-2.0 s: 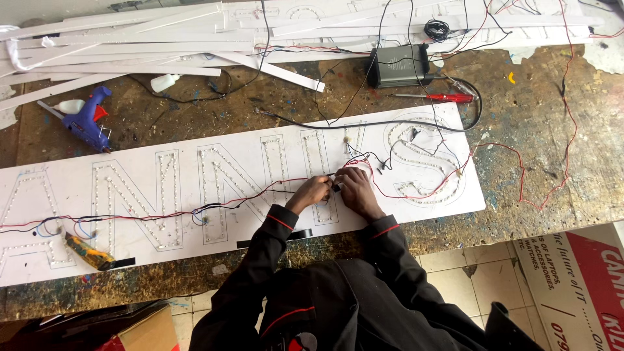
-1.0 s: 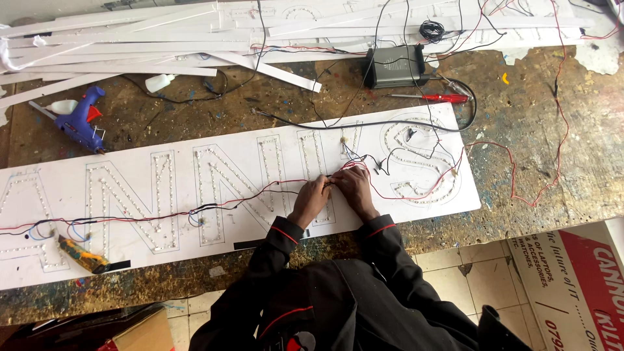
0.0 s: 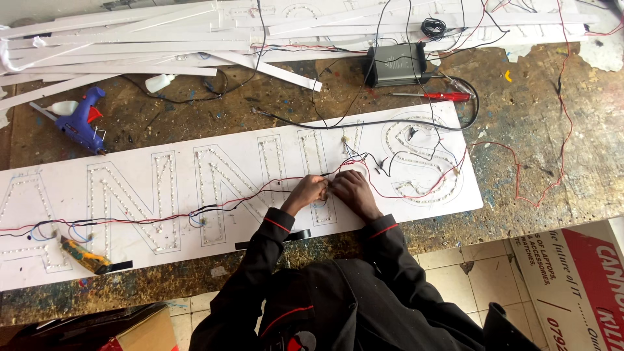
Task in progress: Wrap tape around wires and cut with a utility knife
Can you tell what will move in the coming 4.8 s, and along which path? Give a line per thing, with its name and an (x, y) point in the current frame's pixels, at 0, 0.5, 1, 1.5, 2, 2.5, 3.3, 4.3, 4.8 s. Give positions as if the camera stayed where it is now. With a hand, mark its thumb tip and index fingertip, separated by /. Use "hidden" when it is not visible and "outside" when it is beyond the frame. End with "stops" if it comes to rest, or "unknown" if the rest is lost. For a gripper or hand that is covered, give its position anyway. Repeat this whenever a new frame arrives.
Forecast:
yellow utility knife: (84, 255) (84, 255) (84, 255) (84, 255) (84, 255) (84, 255) (84, 255) outside (95, 220)
short piece of black tape: (121, 266) (121, 266) (121, 266) (121, 266) (121, 266) (121, 266) (121, 266) (111, 267) (106, 268)
red and black wires: (329, 175) (329, 174) (327, 175) (328, 174) (321, 179) (306, 176) stops
left hand: (325, 184)/(330, 191) (331, 184)/(332, 186) (326, 180)/(330, 192) (325, 182)/(329, 181) (316, 192)/(323, 184) (248, 220)/(254, 215) (113, 261)/(100, 246) (90, 267)/(85, 271) (81, 275)/(80, 271)
right hand: (330, 190)/(332, 185) (329, 181)/(331, 170) (329, 185)/(328, 181) (329, 183)/(330, 181) (329, 186)/(326, 184) (240, 234)/(235, 224) (113, 271)/(107, 259) (94, 281)/(97, 265) (90, 279)/(95, 266)

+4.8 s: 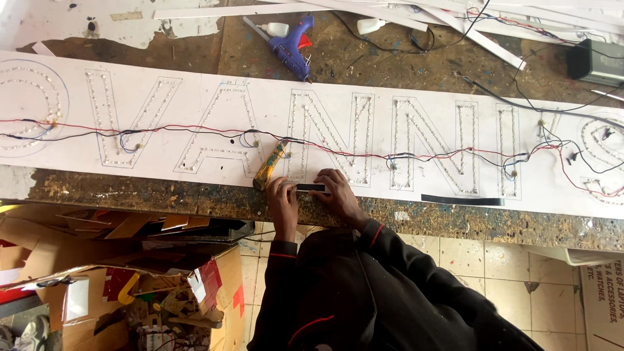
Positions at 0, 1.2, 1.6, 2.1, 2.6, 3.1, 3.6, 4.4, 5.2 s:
short piece of black tape: (310, 187) (455, 187) (524, 180) (543, 164) (577, 144) (567, 144) (562, 153) (578, 156) (542, 159)
red and black wires: (523, 155) (523, 155) (523, 155) (536, 131) (544, 136) (548, 140) (541, 143) (546, 145) (550, 145)
left hand: (294, 187)/(293, 183) (463, 180)/(465, 183) (543, 168)/(543, 169) (548, 132)/(550, 129) (553, 136)/(555, 135) (549, 145)/(552, 140) (534, 142)/(547, 145) (568, 144)/(557, 153) (569, 150)/(562, 145)
right hand: (309, 192)/(314, 182) (461, 170)/(453, 183) (531, 177)/(526, 180) (562, 166)/(555, 167) (594, 145)/(579, 144) (592, 140)/(573, 135) (596, 142)/(571, 147) (599, 152)/(582, 159) (558, 161)/(550, 158)

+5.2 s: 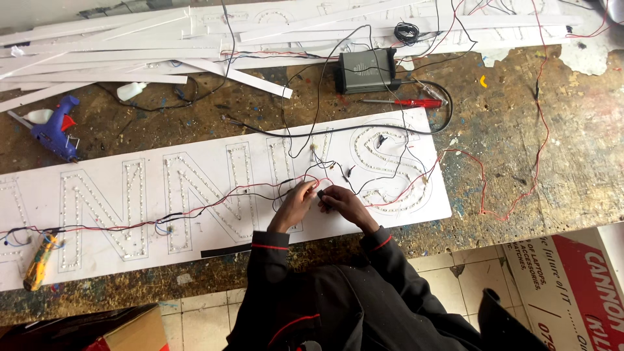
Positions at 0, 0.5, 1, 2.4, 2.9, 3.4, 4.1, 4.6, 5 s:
short piece of black tape: (322, 195) (315, 193) (315, 193) (310, 179) (310, 178) (310, 184) (318, 194) stops
left hand: (314, 192)/(317, 184) (304, 191)/(310, 189) (308, 191)/(311, 191) (312, 190)/(315, 192) (313, 191)/(315, 193) (317, 193)/(315, 190) (313, 196)/(319, 202) (311, 189)/(317, 188) (310, 189)/(318, 191)
right hand: (322, 199)/(320, 196) (316, 196)/(312, 194) (316, 195)/(315, 196) (324, 177)/(320, 176) (314, 187)/(314, 177) (314, 179)/(318, 179) (324, 199)/(323, 185) (331, 203)/(319, 190) (320, 192)/(314, 188)

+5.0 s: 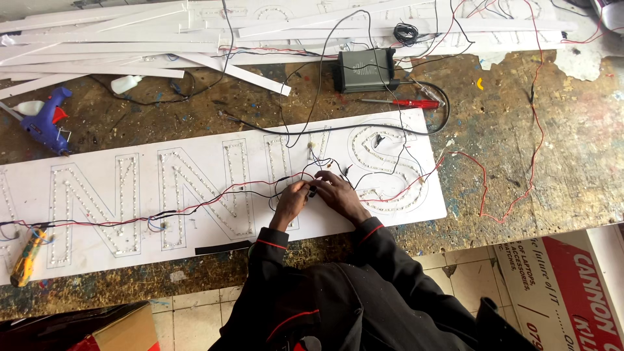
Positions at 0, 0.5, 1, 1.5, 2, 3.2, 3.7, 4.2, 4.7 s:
right hand: (318, 188)/(311, 183) (315, 185)/(310, 180) (306, 180)/(308, 177) (304, 178)/(306, 171) (308, 172)/(309, 164) (307, 180)/(308, 179) (306, 176)/(308, 175) (326, 188)/(313, 179) (317, 190)/(315, 188)

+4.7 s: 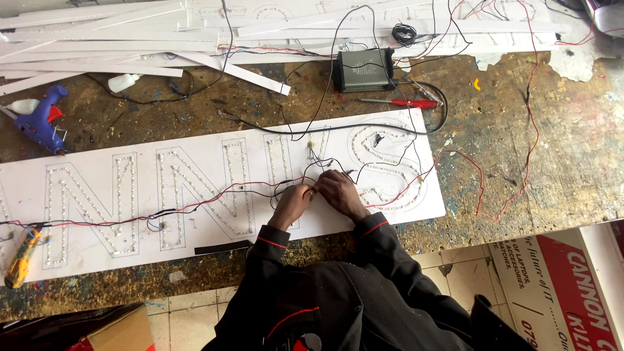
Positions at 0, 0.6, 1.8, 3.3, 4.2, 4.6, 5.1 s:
red and black wires: (311, 184) (309, 176) (312, 179) (315, 179) (311, 182) (293, 176) (293, 176)
left hand: (313, 190)/(315, 196) (315, 189)/(306, 185) (317, 188)/(316, 185) (312, 186)/(317, 196) (316, 193)/(316, 195) (245, 217)/(251, 212) (228, 237)/(230, 233)
right hand: (317, 188)/(315, 186) (309, 180)/(310, 175) (316, 171)/(317, 166) (316, 172)/(315, 175) (318, 171)/(315, 172) (301, 196)/(303, 189) (253, 254)/(250, 241)

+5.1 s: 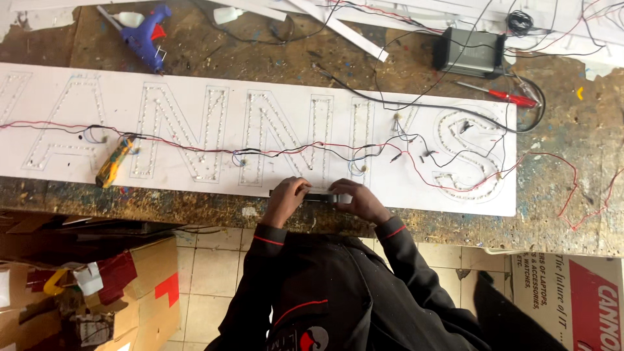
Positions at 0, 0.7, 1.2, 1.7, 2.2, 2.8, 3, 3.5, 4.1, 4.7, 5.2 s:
yellow utility knife: (115, 162) (115, 162) (115, 162) (115, 162) (107, 186) (220, 194) (264, 197) (303, 212) (304, 208) (312, 215) (322, 211)
left hand: (306, 190)/(308, 186) (321, 205)/(326, 189) (323, 192)/(324, 187) (300, 191)/(303, 186) (108, 185)/(88, 180) (201, 195)/(212, 193) (249, 202)/(255, 198) (275, 209)/(283, 199) (280, 207)/(288, 200) (280, 204)/(286, 195) (301, 214)/(306, 203)
right hand: (331, 210)/(329, 197) (328, 202)/(336, 200) (331, 202)/(337, 202) (331, 192)/(333, 182) (242, 208)/(242, 205) (201, 205)/(215, 197) (244, 205)/(256, 193) (287, 216)/(297, 214) (293, 219)/(299, 215) (299, 221)/(309, 221) (310, 217)/(320, 217)

